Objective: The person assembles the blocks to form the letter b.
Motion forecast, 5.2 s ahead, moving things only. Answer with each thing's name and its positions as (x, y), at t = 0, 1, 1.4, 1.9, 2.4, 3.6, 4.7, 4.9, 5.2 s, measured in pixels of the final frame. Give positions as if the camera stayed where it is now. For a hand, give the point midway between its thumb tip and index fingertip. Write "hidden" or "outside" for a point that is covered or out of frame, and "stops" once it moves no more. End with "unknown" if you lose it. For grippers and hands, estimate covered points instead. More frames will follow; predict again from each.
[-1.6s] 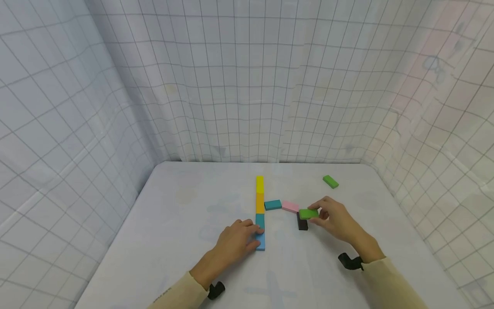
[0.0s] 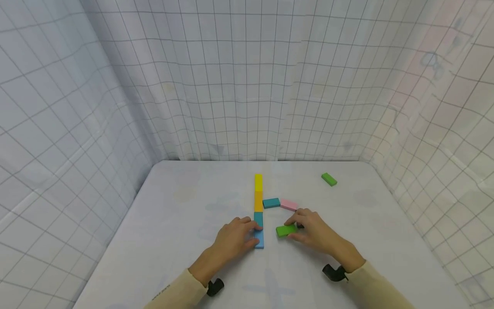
green block: (286, 230) (274, 240) stops
right hand: (279, 232) (266, 240) (265, 241) (266, 241) (265, 242) (274, 222) (299, 190) (304, 187) (310, 183)

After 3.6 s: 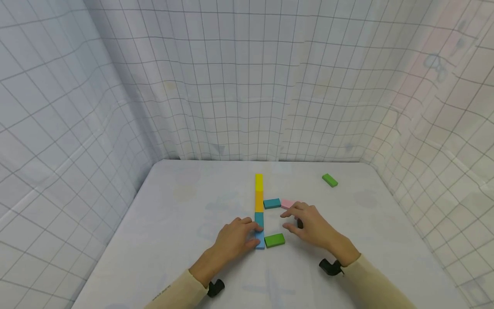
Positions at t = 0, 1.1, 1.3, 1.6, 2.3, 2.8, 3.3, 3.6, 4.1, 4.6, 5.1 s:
green block: (330, 180) (330, 180) (330, 180) (330, 180) (329, 180) (328, 184) (328, 187) (328, 188) (329, 190) (330, 193) (329, 196)
right hand: (275, 223) (300, 190) (305, 188) (311, 183) (317, 180) (317, 184) (317, 187) (317, 187) (319, 189) (319, 191) (318, 195)

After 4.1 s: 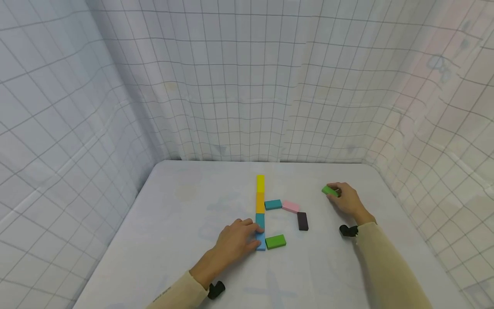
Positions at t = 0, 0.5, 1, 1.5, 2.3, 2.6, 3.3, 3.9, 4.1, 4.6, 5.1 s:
green block: (330, 191) (331, 194) (330, 198) (328, 201) (322, 203) (318, 205) (310, 212) (305, 219) (304, 220) (301, 224) (297, 228)
right hand: (320, 190) (320, 193) (319, 197) (317, 199) (311, 202) (306, 204) (297, 212) (292, 220) (291, 221) (288, 226) (285, 230)

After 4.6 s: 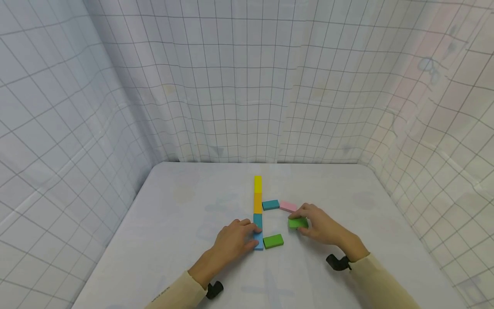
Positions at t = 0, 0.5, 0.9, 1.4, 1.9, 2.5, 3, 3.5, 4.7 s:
green block: (298, 223) (295, 227) (293, 231) (292, 235) stops
right hand: (286, 225) (283, 229) (282, 232) (280, 235) (279, 237) (279, 238) (286, 227) (292, 222) (290, 216)

